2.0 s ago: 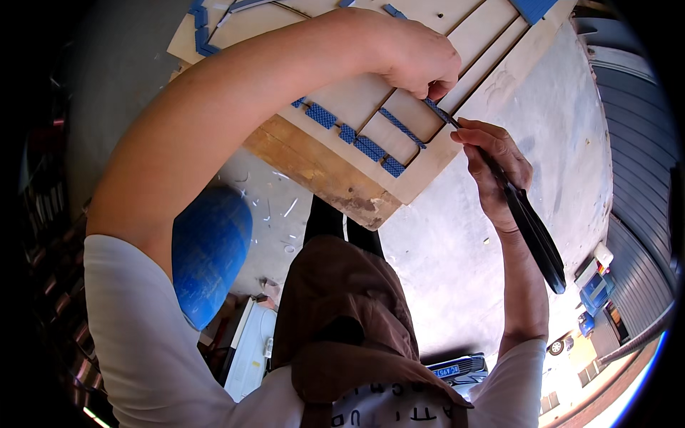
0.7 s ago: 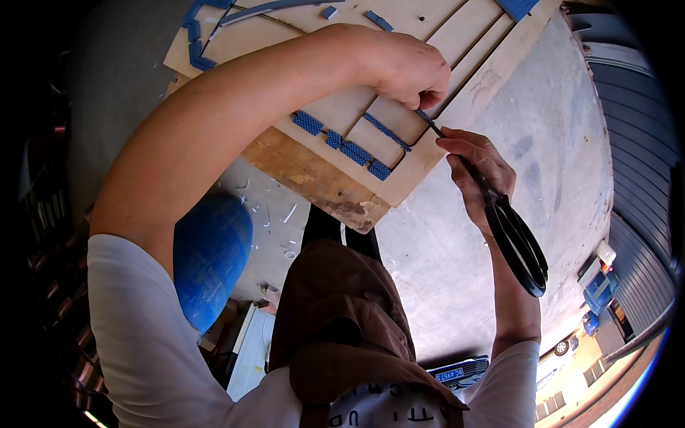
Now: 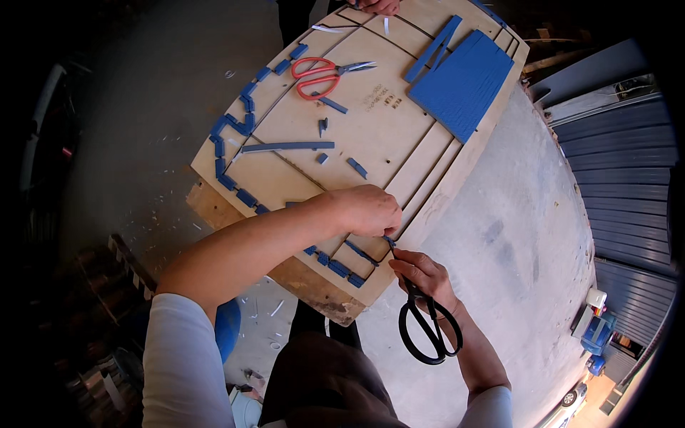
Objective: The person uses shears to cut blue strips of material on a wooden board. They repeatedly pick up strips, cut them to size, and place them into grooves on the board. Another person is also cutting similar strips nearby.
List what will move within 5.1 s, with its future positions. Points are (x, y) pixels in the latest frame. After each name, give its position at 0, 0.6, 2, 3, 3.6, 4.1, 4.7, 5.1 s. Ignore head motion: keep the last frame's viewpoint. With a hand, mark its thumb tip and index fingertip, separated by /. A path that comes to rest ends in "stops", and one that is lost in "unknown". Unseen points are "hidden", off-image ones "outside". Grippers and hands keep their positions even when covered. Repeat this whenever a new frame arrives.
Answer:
large black shears: (414, 291) (415, 275) (412, 292) (464, 331) (543, 271) (539, 143) (484, 54) (495, 40)
short blue strip: (333, 105) (333, 105) (333, 105) (348, 99) (427, 147) (419, 132) (418, 130) (442, 113)
small blue textured strip: (389, 240) (389, 235) (375, 231) (375, 231) hidden hidden hidden hidden
left hand: (375, 229)/(377, 231) (382, 229)/(382, 229) (407, 313)/(405, 302) (340, 98)/(341, 95) (414, 145)/(412, 140) (407, 129)/(404, 127) (409, 131)/(406, 129) (428, 117)/(419, 119)
right hand: (398, 277)/(394, 263) (401, 264)/(396, 252) (390, 352)/(378, 324) (440, 343)/(434, 353) (528, 288)/(535, 288) (532, 155)/(539, 153) (492, 65)/(494, 59) (495, 53)/(495, 52)

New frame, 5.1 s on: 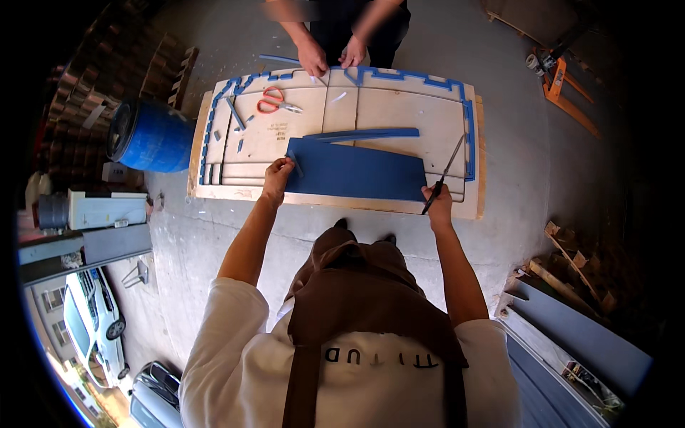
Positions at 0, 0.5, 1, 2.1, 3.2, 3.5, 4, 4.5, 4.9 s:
large black shears: (441, 180) (506, 135) (450, 156) (439, 190) (373, 200) (359, 222) (394, 218) (410, 169) (392, 166)
short blue strip: (296, 166) (355, 83) (354, 119) (412, 165) (247, 232) (108, 265) (221, 216) (303, 188) (309, 184)
large blue rubber sheet: (356, 171) (413, 104) (403, 120) (395, 118) stops
long blue strip: (362, 134) (395, 57) (406, 79) stops
left hand: (291, 162)/(292, 159) (351, 81)/(350, 80) (346, 124)/(348, 119) (406, 166)/(412, 161) (272, 223)/(281, 220) (151, 291)/(151, 295) (160, 288)/(170, 286) (306, 197)/(306, 194) (320, 200)/(316, 192)
right hand: (423, 185)/(430, 187) (486, 137)/(493, 142) (442, 168)/(448, 168) (426, 205)/(419, 167) (365, 203)/(368, 182) (351, 225)/(354, 211) (381, 216)/(379, 209) (393, 171)/(394, 168) (379, 172)/(377, 168)

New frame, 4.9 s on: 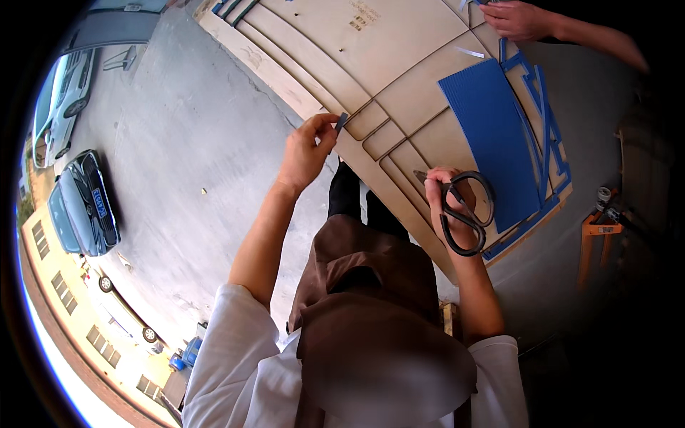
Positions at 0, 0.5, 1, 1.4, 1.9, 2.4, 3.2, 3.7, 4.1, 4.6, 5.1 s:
large black shears: (449, 195) (413, 192) (411, 189) (415, 192) (400, 179) (452, 135) (444, 127) (442, 151) (431, 160) (403, 155) (402, 152)
short blue strip: (340, 124) hidden hidden hidden hidden (341, 135) (360, 109) stops
left hand: (337, 137)/(340, 122) (373, 194)/(385, 156) (354, 221)/(365, 190) (353, 225)/(362, 195) (351, 226)/(360, 198) (336, 147)/(338, 134) (354, 117)/(356, 108) stops
right hand: (430, 183)/(433, 177) (420, 180)/(405, 148) (420, 180)/(400, 145) (426, 184)/(403, 149) (411, 171)/(386, 136) (423, 122)/(416, 122) (416, 111)/(422, 103) (416, 126)/(424, 113) (401, 131)/(411, 119) (375, 126)/(385, 112) (375, 125)/(385, 111)

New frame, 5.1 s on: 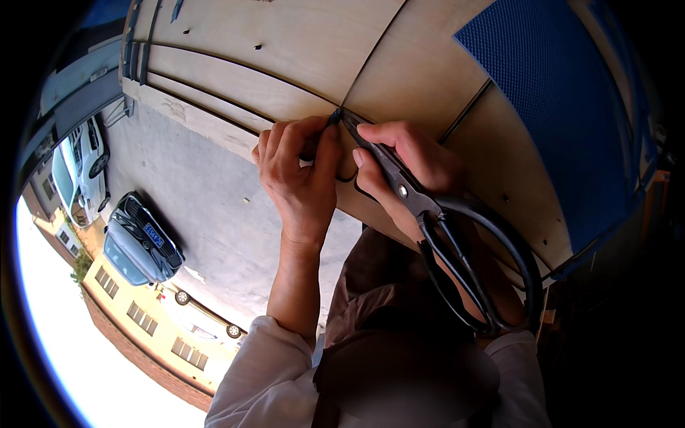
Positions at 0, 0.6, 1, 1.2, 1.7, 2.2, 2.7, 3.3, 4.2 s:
large black shears: (415, 199) (397, 215) (356, 229) (353, 233) (343, 235) (343, 234) (331, 244) (330, 249) (327, 249)
short blue strip: (333, 121) (320, 131) (323, 132) (321, 132) (319, 132) (320, 130) (317, 128) stops
left hand: (328, 132)/(324, 127) (313, 130)/(312, 118) (314, 125)/(316, 112) (313, 125)/(313, 114) (310, 126)/(312, 114) (305, 129)/(312, 112) (306, 130)/(312, 111) (305, 137)/(309, 121) (292, 153)/(296, 139)
right hand: (359, 155)/(367, 129) (352, 170)/(364, 152) (329, 175)/(350, 162) (328, 173)/(349, 163) (324, 173)/(340, 160) (325, 179)/(341, 169) (315, 185)/(328, 171) (314, 192)/(331, 181) (311, 197)/(329, 189)

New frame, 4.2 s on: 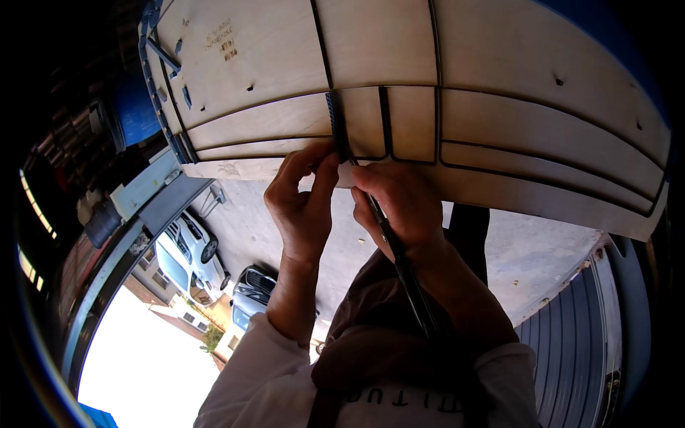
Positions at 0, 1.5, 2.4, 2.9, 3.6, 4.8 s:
large black shears: (392, 241) (383, 252) outside outside (264, 4) (262, 3)
short blue strip: (337, 125) (335, 122) (357, 102) (351, 99) (352, 100) (342, 96)
left hand: (329, 160)/(326, 146) (331, 160)/(328, 147) (377, 127)/(355, 120) (373, 133)/(350, 114) (375, 133)/(352, 115) (364, 125)/(344, 107)
right hand: (359, 192)/(359, 172) (359, 205)/(355, 186) (366, 57)/(361, 45) (325, 61)/(338, 55) (316, 64)/(324, 56) (318, 59)/(320, 54)

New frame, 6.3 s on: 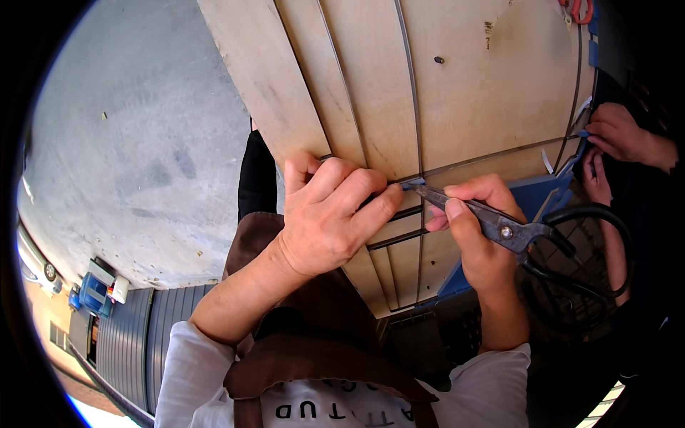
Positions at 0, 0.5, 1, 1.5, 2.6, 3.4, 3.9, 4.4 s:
large black shears: (516, 235) (503, 262) (508, 256) (491, 262) (505, 250) (509, 252) (479, 270) (488, 272)
left hand: (375, 208)/(390, 192) (375, 206)/(386, 188) (389, 202)/(403, 184) (391, 201)/(404, 184) (369, 211)/(386, 193) (389, 204)/(403, 184) (383, 197)/(403, 186) (385, 193)/(403, 184)
right hand: (449, 203)/(451, 194) (444, 218)/(450, 206) (455, 213)/(461, 201) (437, 208)/(444, 199) (439, 212)/(442, 199) (461, 210)/(464, 199) (438, 214)/(443, 206) (442, 221)/(450, 208)

